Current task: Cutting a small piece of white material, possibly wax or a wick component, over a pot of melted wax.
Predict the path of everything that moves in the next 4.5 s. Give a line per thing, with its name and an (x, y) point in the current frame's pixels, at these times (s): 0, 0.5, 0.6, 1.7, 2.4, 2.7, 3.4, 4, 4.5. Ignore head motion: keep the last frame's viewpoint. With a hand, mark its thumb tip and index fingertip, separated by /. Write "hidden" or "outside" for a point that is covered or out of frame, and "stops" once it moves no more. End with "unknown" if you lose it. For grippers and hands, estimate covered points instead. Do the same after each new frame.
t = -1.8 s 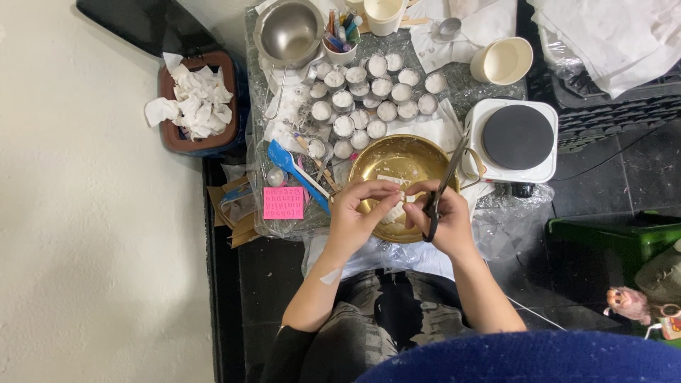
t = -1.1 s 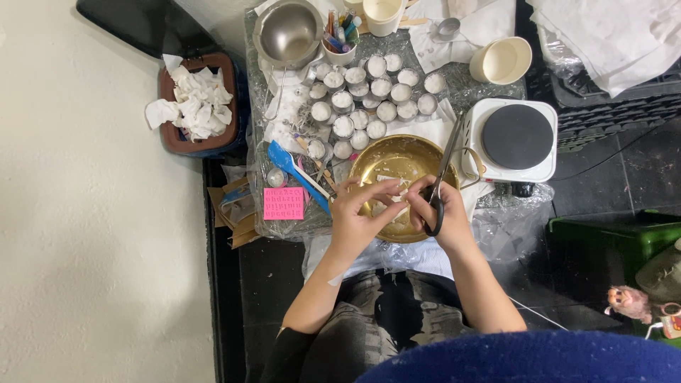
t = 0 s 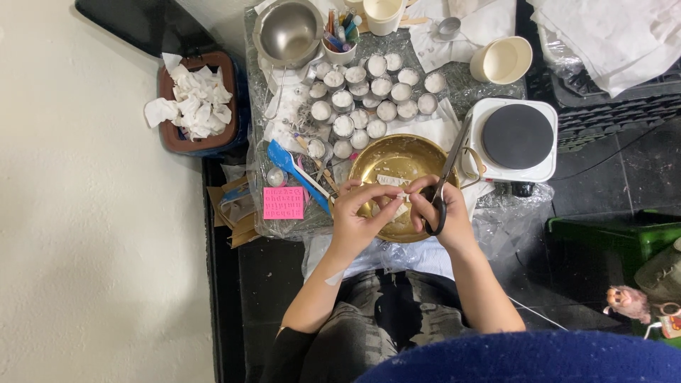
black-handled scissors: (444, 183) (443, 182) (463, 178) (457, 189) (431, 185) (443, 181) (449, 188) (417, 213) (410, 218)
tiny white wax-coated wick bit: (405, 196) (365, 185) (327, 183) hidden hidden hidden hidden hidden hidden
small flat white wax piece: (390, 181) (390, 181) (390, 181) (394, 184) (394, 191) (396, 195) (406, 195) (399, 189) (402, 179)
left hand: (400, 203)/(398, 195) (366, 190)/(363, 183) (329, 181)/(326, 175) (398, 211)/(395, 193) (398, 203)/(387, 191) (399, 206)/(385, 194) (401, 202)/(397, 196) (391, 188)/(395, 178) (389, 188)/(392, 173)
right hand: (412, 195)/(410, 192) (415, 192)/(414, 189) (429, 190)/(429, 186) (452, 194)/(432, 199) (408, 195)/(402, 186) (414, 195)/(414, 191) (419, 198)/(419, 200) (407, 236)/(391, 224) (394, 244)/(390, 235)

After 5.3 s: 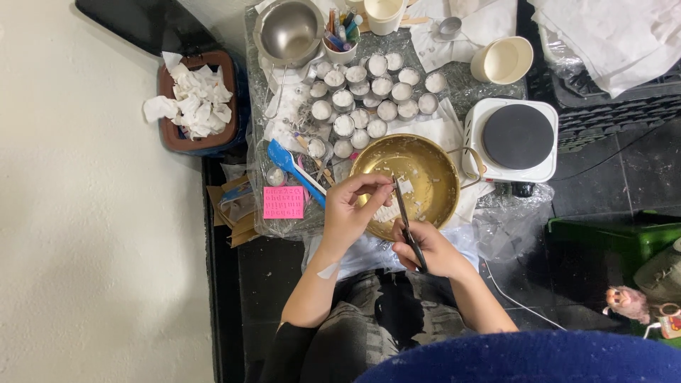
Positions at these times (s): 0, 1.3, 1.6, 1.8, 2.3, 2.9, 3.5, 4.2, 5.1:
black-handled scissors: (405, 221) (414, 230) (414, 231) (414, 231) (417, 232) (465, 188) (468, 187) (455, 188) (465, 182)
small flat white wax piece: (394, 184) (390, 189) (391, 189) (391, 189) (388, 190) (408, 199) (411, 202) (413, 199) (412, 191)
left hand: (387, 191)/(388, 183) (381, 191)/(383, 178) (384, 192)/(386, 180) (384, 192)/(387, 182) (381, 190)/(382, 181) (402, 202)/(404, 190) (404, 209)/(408, 197) (403, 203)/(405, 195) (269, 176)/(265, 175)
right hand: (393, 247)/(406, 248) (405, 259)/(421, 254) (405, 258)/(420, 252) (406, 258)/(420, 252) (407, 264)/(421, 247) (412, 206)/(436, 196) (416, 204)/(438, 194) (402, 209)/(426, 198) (413, 199)/(436, 187)

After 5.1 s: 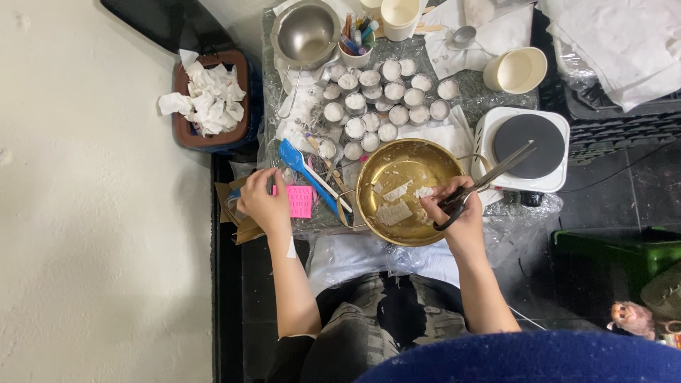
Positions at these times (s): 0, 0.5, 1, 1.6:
black-handled scissors: (477, 186) (472, 185) (439, 207) (414, 230)
small flat white wax piece: (424, 193) (419, 195) (403, 190) (399, 187)
left hand: (280, 173)/(277, 171) (358, 193)/(354, 175) (395, 195)/(396, 183) (390, 191)/(389, 178)
right hand: (424, 201)/(447, 190) (420, 204)/(442, 194) (419, 232)/(425, 211) (401, 258)/(408, 244)

